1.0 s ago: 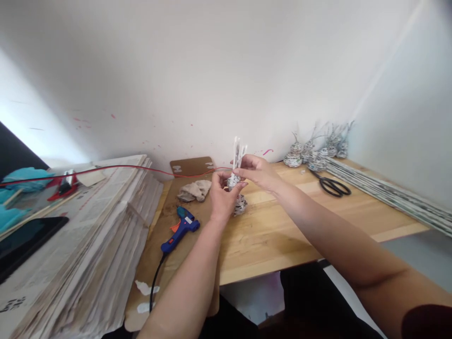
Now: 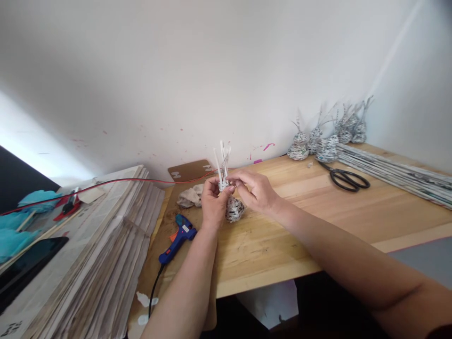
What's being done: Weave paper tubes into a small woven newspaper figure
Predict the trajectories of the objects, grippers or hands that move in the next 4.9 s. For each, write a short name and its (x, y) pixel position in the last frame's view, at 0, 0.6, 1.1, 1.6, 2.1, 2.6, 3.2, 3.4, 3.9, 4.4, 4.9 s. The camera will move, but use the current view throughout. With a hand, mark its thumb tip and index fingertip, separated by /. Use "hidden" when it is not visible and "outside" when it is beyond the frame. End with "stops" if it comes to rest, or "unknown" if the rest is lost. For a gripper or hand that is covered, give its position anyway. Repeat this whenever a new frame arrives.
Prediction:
left hand: (235, 186)/(223, 181) (233, 185)/(228, 182) (233, 186)/(227, 183) (235, 187)/(230, 184) (236, 188)/(232, 186) (240, 191)/(235, 188) (229, 185)/(224, 183) (230, 185)/(225, 182) (233, 185)/(230, 181) (235, 186)/(234, 182) (238, 188)/(235, 183)
right hand: (239, 184)/(227, 183) (242, 182)/(233, 184) (238, 179)/(233, 178) (235, 181)/(237, 180) (235, 180)/(239, 182) (252, 160)/(248, 175) (232, 185)/(230, 180) (232, 186)/(230, 182) (235, 183)/(236, 177) (238, 181)/(236, 182) (241, 183)/(239, 183)

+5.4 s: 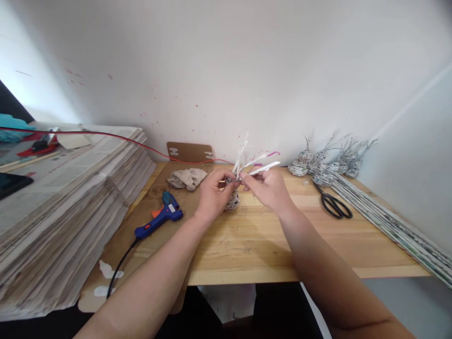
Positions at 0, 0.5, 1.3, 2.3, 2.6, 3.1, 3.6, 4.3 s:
right hand: (240, 175)/(241, 181) (238, 179)/(237, 182) (238, 182)/(237, 179) (239, 180)/(237, 182) (239, 179)/(238, 181) (240, 181)/(238, 181) stops

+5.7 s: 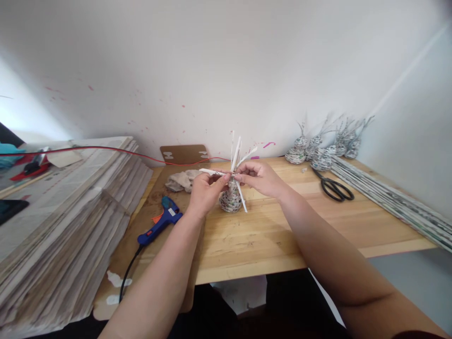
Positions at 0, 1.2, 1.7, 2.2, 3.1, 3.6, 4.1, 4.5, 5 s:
woven newspaper figure with loose tube ends: (231, 192) (232, 199) (233, 201) (236, 204) (226, 199) (226, 199) (226, 198) (224, 199) (223, 195)
left hand: (234, 175)/(229, 175) (231, 173)/(228, 172) (234, 176)/(229, 176) (235, 174)/(229, 179) (227, 172)/(223, 173) (227, 172)/(223, 174) (227, 172)/(220, 175) (225, 173)/(221, 175) (226, 171)/(218, 173)

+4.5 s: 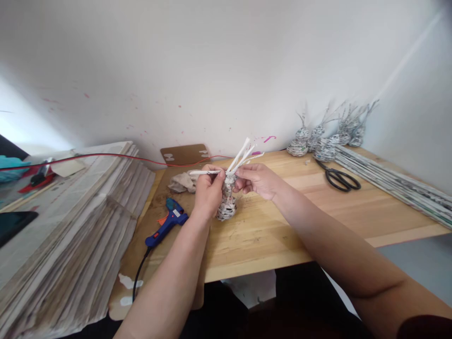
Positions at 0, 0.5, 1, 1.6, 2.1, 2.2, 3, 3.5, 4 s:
woven newspaper figure with loose tube ends: (227, 197) (226, 193) (231, 195) (236, 196) (238, 199) (239, 198) (239, 200) (245, 200) (239, 201)
left hand: (227, 170)/(223, 173) (227, 169)/(219, 171) (232, 173)/(225, 173) (236, 171)/(233, 168) (232, 170)/(234, 172) (234, 175)/(234, 171) (235, 176)/(228, 176) (235, 173)/(228, 175) (234, 172)/(224, 177)

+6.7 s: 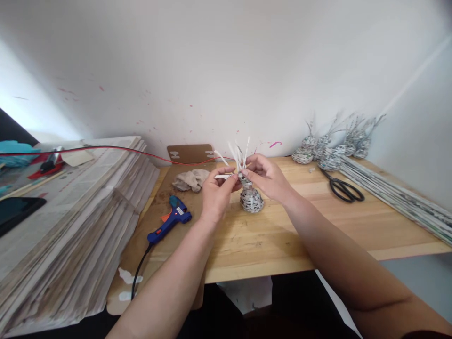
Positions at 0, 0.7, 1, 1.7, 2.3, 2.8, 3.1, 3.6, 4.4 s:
left hand: (242, 174)/(234, 170) (245, 175)/(237, 175) (246, 176)/(238, 177) (242, 174)/(236, 178) (245, 177)/(241, 175) (242, 174)/(233, 175) (239, 173)/(232, 174) (239, 174)/(233, 173) (247, 178)/(240, 178)
right hand: (241, 172)/(244, 166) (242, 178)/(246, 174) (244, 177)/(250, 176) (242, 179)/(245, 178) (247, 173)/(249, 172) (244, 178)/(246, 177) (243, 179)/(246, 177) (243, 180)/(248, 181) (247, 185)/(245, 179)

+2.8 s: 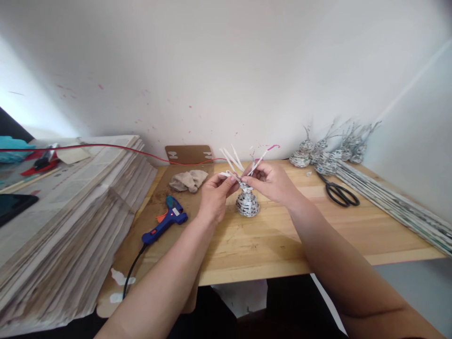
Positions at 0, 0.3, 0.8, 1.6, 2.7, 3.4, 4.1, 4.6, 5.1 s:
woven newspaper figure with loose tube ends: (246, 195) (245, 195) (246, 196) (247, 200) (245, 197) (242, 209) (238, 203) stops
left hand: (239, 176)/(231, 177) (237, 175)/(230, 175) (237, 175)/(230, 174) (244, 180)/(237, 180) (237, 180)/(242, 169) (237, 179)/(239, 175) (238, 180)/(232, 164) (237, 178)/(231, 176) (238, 180)/(234, 175)

